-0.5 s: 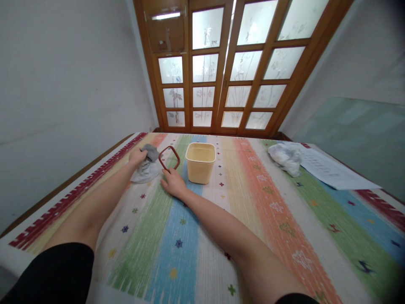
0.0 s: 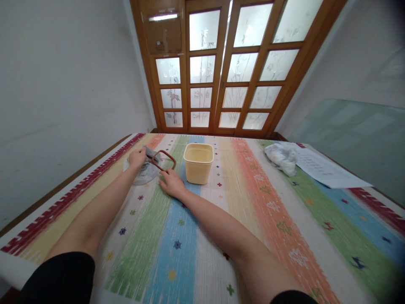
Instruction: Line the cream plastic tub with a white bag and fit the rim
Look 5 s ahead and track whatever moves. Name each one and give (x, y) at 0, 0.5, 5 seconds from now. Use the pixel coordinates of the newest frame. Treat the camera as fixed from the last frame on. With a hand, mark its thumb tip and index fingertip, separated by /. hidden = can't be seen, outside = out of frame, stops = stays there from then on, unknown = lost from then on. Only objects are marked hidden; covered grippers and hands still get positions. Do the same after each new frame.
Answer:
red-brown plastic rim: (164, 161) (169, 155) (164, 159)
white plastic bag: (282, 157) (282, 157) (209, 108)
right hand: (160, 181)/(160, 172) (163, 175)/(163, 166) (214, 48)/(208, 78)

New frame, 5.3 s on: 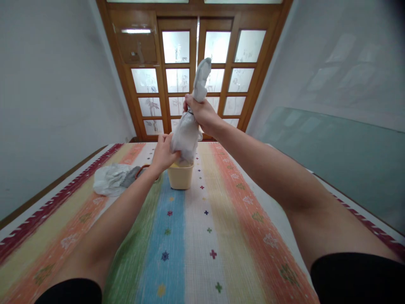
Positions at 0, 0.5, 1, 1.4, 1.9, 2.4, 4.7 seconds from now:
white plastic bag: (188, 128) (188, 147) (185, 150) (181, 154) (183, 157) (181, 155) (183, 162)
left hand: (177, 152)/(176, 136) (186, 160)/(178, 162) (176, 155)/(177, 159) (179, 149)/(177, 146) (180, 154)/(175, 157) (174, 153)/(172, 155) (184, 162)/(181, 157)
right hand: (184, 91)/(184, 108) (179, 120)/(182, 134) (183, 141)/(183, 143) (184, 154)/(180, 151) (185, 150)/(187, 154) (192, 145)/(191, 146) (196, 140)/(195, 141)

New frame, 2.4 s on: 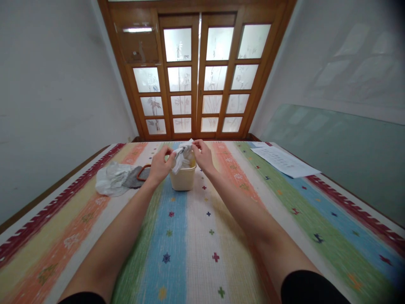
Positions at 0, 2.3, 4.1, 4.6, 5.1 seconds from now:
white plastic bag: (182, 155) (184, 162) (180, 169) (185, 171) (182, 172)
left hand: (175, 153)/(173, 155) (185, 163)/(183, 157) (182, 167)/(191, 164) unknown
right hand: (194, 145)/(193, 146) (197, 139)/(197, 141) (195, 142)/(196, 145) (202, 146)/(201, 151) (200, 158)/(200, 152)

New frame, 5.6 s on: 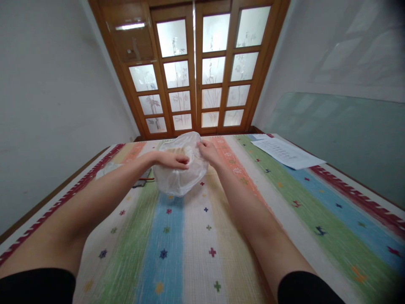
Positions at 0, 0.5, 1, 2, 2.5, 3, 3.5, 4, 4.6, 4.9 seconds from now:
white plastic bag: (180, 169) (179, 165) (180, 163) (178, 171) (177, 178) (177, 174) (180, 175) (183, 176) (183, 175) (183, 180)
cream plastic tub: (179, 177) (179, 177) (179, 177) (185, 180) (187, 186) (182, 186) (181, 186) (166, 176) (150, 180) (146, 186)
left hand: (189, 170)/(183, 169) (187, 158)/(183, 161) (183, 167)/(186, 168) unknown
right hand: (198, 142)/(198, 148) (198, 141)/(198, 143) (196, 149)/(193, 146) (194, 148)/(194, 149) (190, 154)/(190, 154) (191, 155)/(192, 157) (187, 149)/(186, 150) (192, 170)/(198, 172) (200, 166)/(205, 170) (171, 176)/(175, 180)

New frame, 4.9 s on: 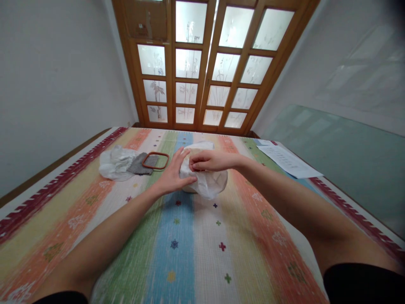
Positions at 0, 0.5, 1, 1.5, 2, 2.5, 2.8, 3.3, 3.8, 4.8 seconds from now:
white plastic bag: (204, 175) (203, 172) (203, 169) (202, 170) (201, 170) (198, 168) (197, 167) (199, 169) (200, 175) (209, 174)
cream plastic tub: (194, 178) (196, 181) (197, 181) (198, 181) (195, 180) (194, 180) (193, 180) (195, 181) (193, 185) (203, 184)
left hand: (197, 180)/(192, 152) (196, 177)/(192, 151) (194, 177)/(196, 174) (192, 187)/(197, 185) (196, 177)/(187, 147) (192, 174)/(182, 145) (190, 172)/(182, 145) (194, 174)/(188, 148) (187, 160)/(189, 153) (190, 160)/(193, 153)
right hand: (194, 169)/(196, 173) (193, 173)/(192, 164) unknown

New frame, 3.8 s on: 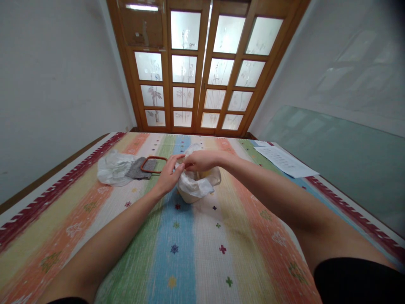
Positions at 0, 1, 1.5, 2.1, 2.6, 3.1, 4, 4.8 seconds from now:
white plastic bag: (197, 178) (206, 177) (207, 172) (212, 177) (212, 177) (206, 170) (199, 164) (200, 164)
cream plastic tub: (190, 188) (201, 186) (207, 186) (208, 190) (208, 191) (203, 179) (200, 177) (200, 177)
left hand: (184, 164)/(186, 157) (187, 163)/(190, 156) (187, 164)/(185, 168) (190, 166)/(193, 164) (193, 164)/(191, 167) (192, 160)/(198, 154) (189, 141)/(192, 140) (200, 151)/(209, 150)

